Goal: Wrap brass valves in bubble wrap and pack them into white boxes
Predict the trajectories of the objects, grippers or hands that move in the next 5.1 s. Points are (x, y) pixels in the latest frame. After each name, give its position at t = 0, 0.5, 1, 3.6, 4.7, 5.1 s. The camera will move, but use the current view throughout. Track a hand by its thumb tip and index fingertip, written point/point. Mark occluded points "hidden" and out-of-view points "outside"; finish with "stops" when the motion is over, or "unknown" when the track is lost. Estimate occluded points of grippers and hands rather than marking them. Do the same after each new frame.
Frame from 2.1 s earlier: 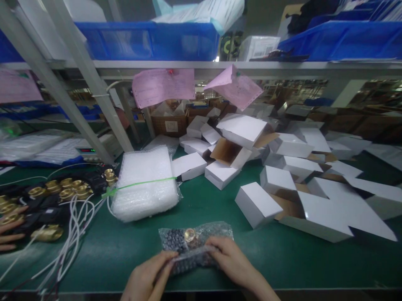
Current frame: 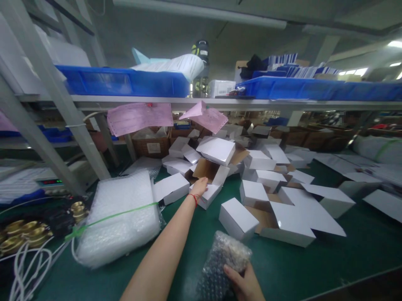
brass valve with black actuator: (223, 268) (230, 263) outside hidden hidden hidden
bubble wrap bag: (224, 265) (231, 261) outside hidden hidden hidden
white cardboard box: (210, 174) (192, 193) (166, 293) outside hidden (247, 283)
white cardboard box: (283, 224) (283, 224) (283, 224) (283, 224) (292, 220) (237, 221)
left hand: (209, 177)/(208, 177) (169, 193)/(172, 193) (147, 300)/(156, 293) outside unknown
right hand: (227, 265)/(229, 253) (233, 258)/(233, 249) outside/(201, 289) outside (304, 217)/(302, 218) unknown

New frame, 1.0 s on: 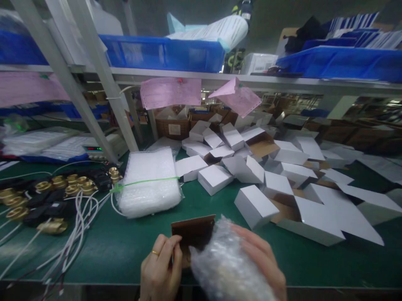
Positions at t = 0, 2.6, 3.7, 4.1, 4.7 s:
white cardboard box: (193, 242) (200, 258) hidden (265, 254) (276, 235)
white cardboard box: (305, 219) (305, 219) (317, 215) (256, 204) (195, 194)
left hand: (175, 246)/(181, 243) (188, 283)/(200, 263) unknown
right hand: (226, 263)/(226, 246) (200, 282)/(193, 270) (333, 214)/(330, 214) unknown

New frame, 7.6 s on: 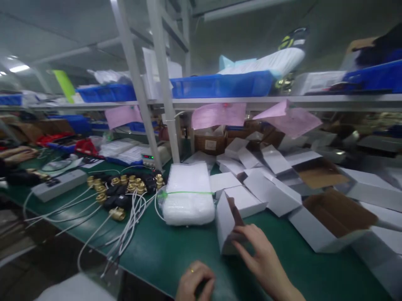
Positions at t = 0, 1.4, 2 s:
white cardboard box: (230, 222) (271, 229) (271, 229)
brass valve with black actuator: (117, 207) (157, 235) (257, 277)
right hand: (238, 241)/(234, 232) (233, 283)/(227, 281) outside/(246, 261)

